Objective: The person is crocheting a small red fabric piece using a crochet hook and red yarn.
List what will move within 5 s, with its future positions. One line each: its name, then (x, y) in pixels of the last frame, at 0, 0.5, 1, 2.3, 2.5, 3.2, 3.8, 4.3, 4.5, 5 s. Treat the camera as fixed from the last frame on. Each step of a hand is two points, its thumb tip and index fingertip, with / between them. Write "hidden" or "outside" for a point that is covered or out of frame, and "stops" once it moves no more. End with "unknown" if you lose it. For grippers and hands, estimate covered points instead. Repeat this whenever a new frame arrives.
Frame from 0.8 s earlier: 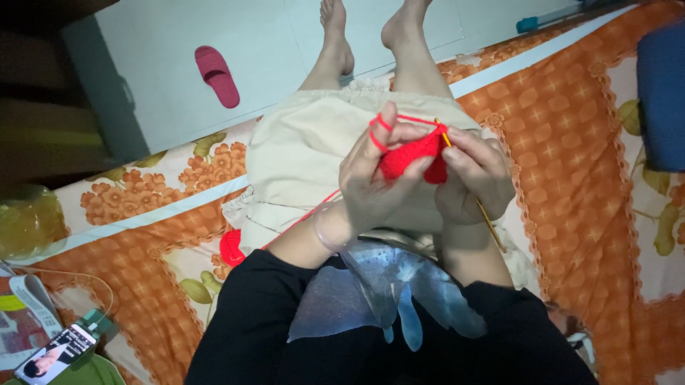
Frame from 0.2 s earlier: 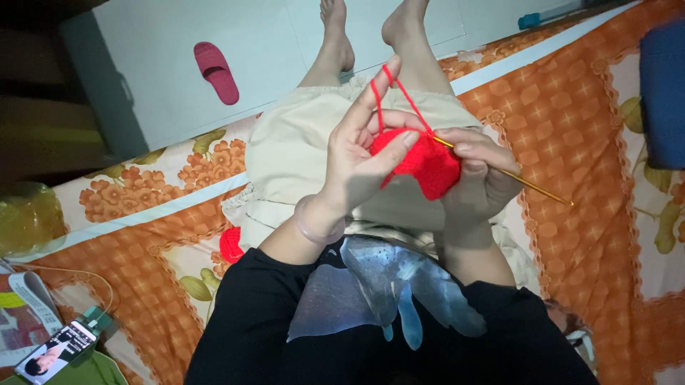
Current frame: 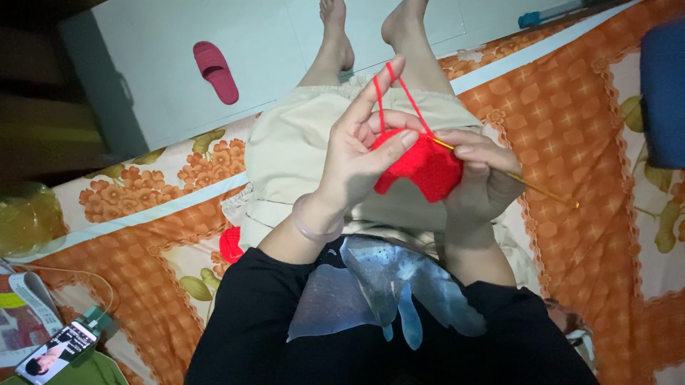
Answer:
red crochet piece with yarn: (422, 164) (425, 166) (425, 164) (421, 162) (421, 159) (431, 157) (410, 154) (425, 162) (427, 164) (425, 128)
gold crochet hook: (504, 172) (487, 183) (487, 152) (515, 157) (484, 168) (475, 182) (470, 162) (485, 146) (488, 140) (462, 123)
left hand: (413, 134)/(393, 67) (420, 144)/(396, 73) (420, 145)/(393, 76) (410, 136)/(401, 79) (411, 132)/(402, 87) (428, 144)/(402, 79) (409, 132)/(394, 78) (424, 139)/(407, 89) (424, 138)/(409, 90) (434, 127)/(430, 108)
right hand: (478, 162)/(463, 154) (470, 167)/(463, 164) (469, 149)/(457, 134) (466, 140)/(454, 141) (462, 144)/(443, 143) (455, 157)/(452, 156) (469, 162)/(456, 156) (470, 140)/(453, 135) (476, 135)/(456, 132) (457, 121)/(447, 107)

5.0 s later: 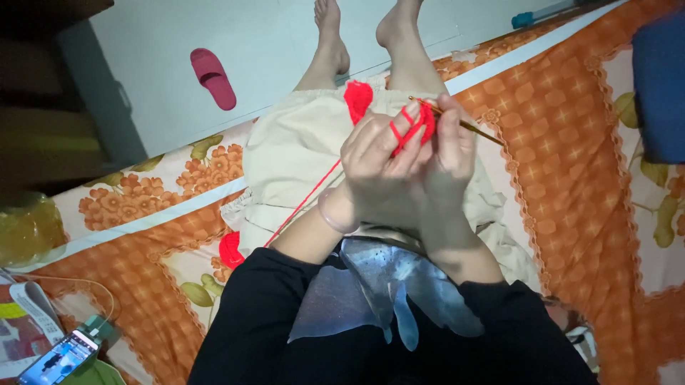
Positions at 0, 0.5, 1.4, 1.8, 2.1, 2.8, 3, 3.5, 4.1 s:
red crochet piece with yarn: (417, 126) (411, 143) (406, 159) (403, 174) (402, 177) (418, 164) (419, 164) (419, 163) (406, 145)
gold crochet hook: (456, 121) (461, 127) (477, 149) (492, 155) (467, 142) (479, 131) (488, 129) (498, 132) (465, 177)
left hand: (427, 125)/(422, 106) (413, 128)/(404, 105) (404, 138)/(388, 93) (404, 150)/(400, 107) (408, 152)/(410, 112) (407, 140)/(407, 111) (407, 139)/(407, 112) (407, 139)/(410, 111) (405, 131)/(396, 99)
right hand: (451, 119)/(441, 106) (457, 123)/(445, 109) (445, 144)/(436, 131) (463, 150)/(444, 144) (474, 141)/(455, 142) (464, 126)/(446, 131) (469, 125)/(452, 133) (470, 131)/(453, 138) (425, 149)/(420, 135)

